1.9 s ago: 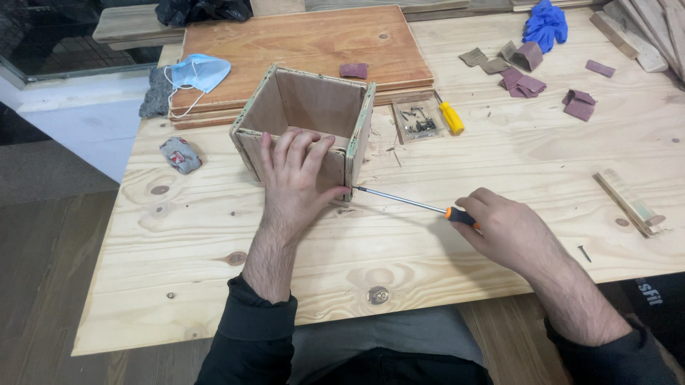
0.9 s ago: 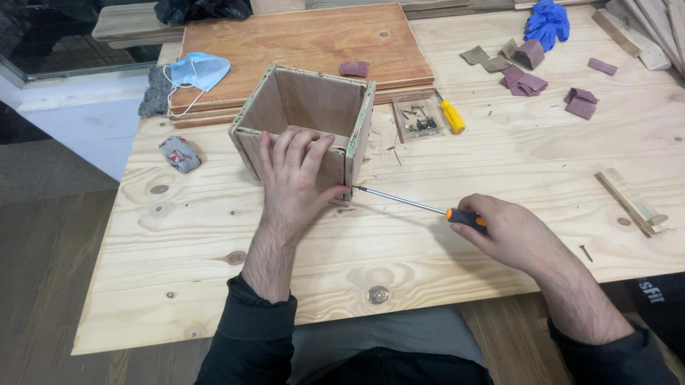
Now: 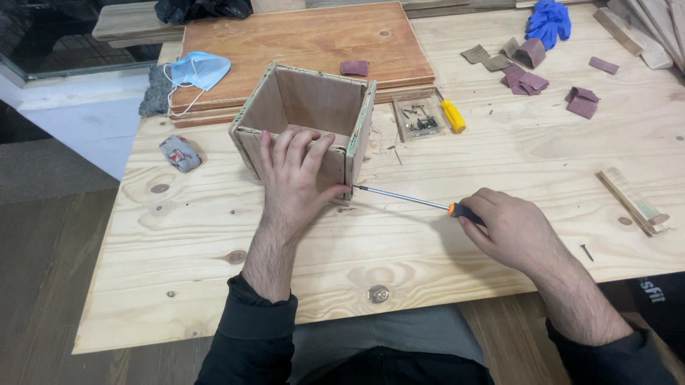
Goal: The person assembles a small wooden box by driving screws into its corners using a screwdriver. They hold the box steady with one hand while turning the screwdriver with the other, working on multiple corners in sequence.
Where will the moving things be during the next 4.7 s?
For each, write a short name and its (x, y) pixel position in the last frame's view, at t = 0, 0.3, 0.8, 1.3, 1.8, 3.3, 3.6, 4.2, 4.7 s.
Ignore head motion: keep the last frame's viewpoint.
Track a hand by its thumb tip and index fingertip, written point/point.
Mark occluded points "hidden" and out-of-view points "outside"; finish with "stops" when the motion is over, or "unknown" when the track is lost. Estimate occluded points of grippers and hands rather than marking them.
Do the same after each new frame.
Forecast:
right hand: (465, 220)/(464, 213) (462, 218)/(465, 206) (461, 214)/(468, 204) (462, 212)/(470, 202) (467, 213)/(472, 202) (475, 221)/(477, 209) (473, 221)/(479, 202) (475, 218)/(473, 192) (472, 217)/(474, 196)

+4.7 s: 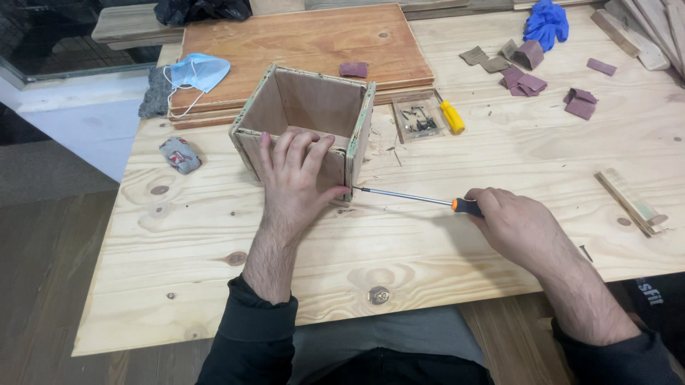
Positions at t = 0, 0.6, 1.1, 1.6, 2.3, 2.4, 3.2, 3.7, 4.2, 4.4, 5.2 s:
orange and black screwdriver: (455, 204) (455, 210) (455, 210) (454, 212) (452, 216) (452, 217) (455, 210) (456, 211) (455, 212) (456, 217) (397, 223)
right hand: (471, 217)/(473, 196) (461, 217)/(474, 212) (462, 218)/(474, 205) (460, 221)/(472, 207) (457, 225)/(466, 215) (457, 228)/(466, 217) (464, 226)/(464, 201) (461, 223)/(466, 209) (459, 222)/(466, 211) (459, 227)/(466, 215) (393, 233)/(395, 211)

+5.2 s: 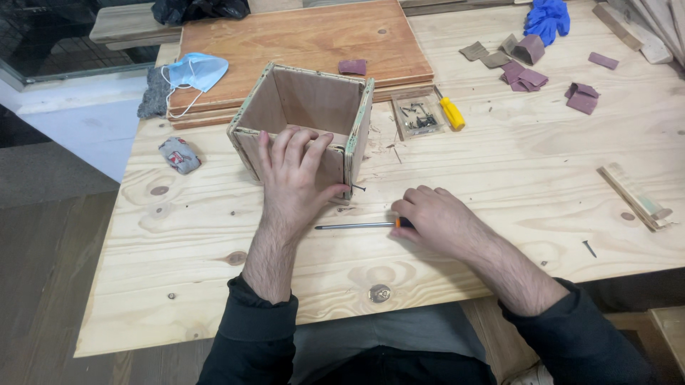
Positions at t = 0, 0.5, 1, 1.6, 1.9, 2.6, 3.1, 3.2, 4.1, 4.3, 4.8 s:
orange and black screwdriver: (397, 224) (384, 206) (384, 206) (384, 206) (384, 206) (407, 206) (478, 166) (473, 167) (458, 157) (455, 161) (454, 162)
small black screw: (359, 187) (355, 188) (372, 190) (431, 125) (428, 120) hidden hidden hidden hidden hidden hidden
left hand: (343, 194)/(330, 136) (343, 193)/(331, 135) (346, 193)/(334, 136) (352, 188)/(334, 139) (352, 185)/(332, 139) (336, 183)/(304, 155) (327, 172)/(315, 159) (328, 172)/(318, 155) (329, 172)/(316, 162) stops
right hand: (394, 232)/(396, 210) (362, 192)/(366, 192) (384, 182)/(390, 191) (436, 128)/(438, 126) (431, 120)/(432, 117) (419, 219)/(416, 201) (484, 184)/(471, 181) (482, 181)/(469, 180) (480, 173)/(474, 164) (482, 175)/(476, 168) (481, 176)/(473, 172)

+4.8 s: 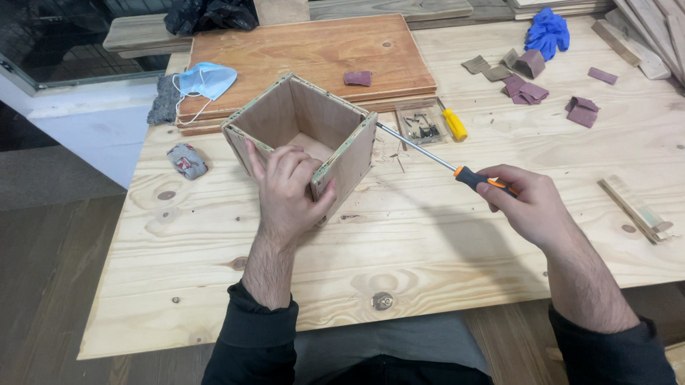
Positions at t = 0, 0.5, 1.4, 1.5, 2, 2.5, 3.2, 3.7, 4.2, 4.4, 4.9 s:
orange and black screwdriver: (458, 171) (462, 166) (460, 169) (462, 169) (465, 164) stops
right hand: (482, 185)/(475, 182) (479, 186)/(493, 174) (480, 193)/(485, 168) (482, 194)/(486, 167) (486, 187)/(498, 165) (486, 177)/(499, 155) (488, 176)/(496, 167) (483, 181)/(493, 170) (485, 179)/(493, 168) (479, 177)/(489, 164) (478, 176)/(485, 163)

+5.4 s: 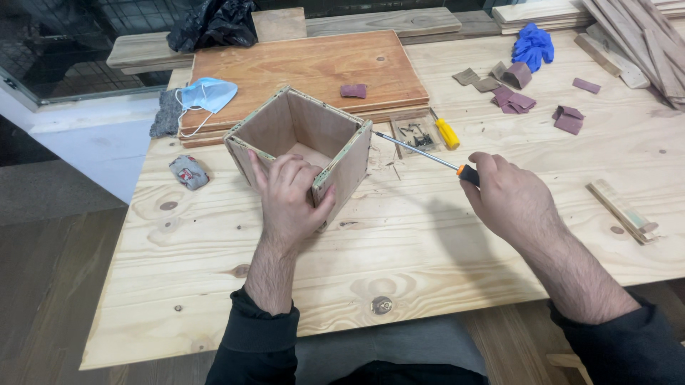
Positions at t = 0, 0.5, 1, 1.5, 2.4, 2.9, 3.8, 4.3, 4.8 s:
orange and black screwdriver: (460, 170) (459, 173) (461, 172) (461, 171) (463, 179) (399, 234) (372, 232) stops
small black screw: (375, 132) (375, 132) (375, 132) (375, 132) (375, 132) (375, 132) (381, 143) (426, 130) hidden
right hand: (467, 183)/(481, 168) (466, 185)/(478, 173) (468, 184)/(476, 163) (469, 185)/(477, 163) (472, 193)/(477, 174) (410, 242)/(406, 224) (378, 147)/(382, 146) (424, 131)/(426, 130) (393, 189)/(396, 182)

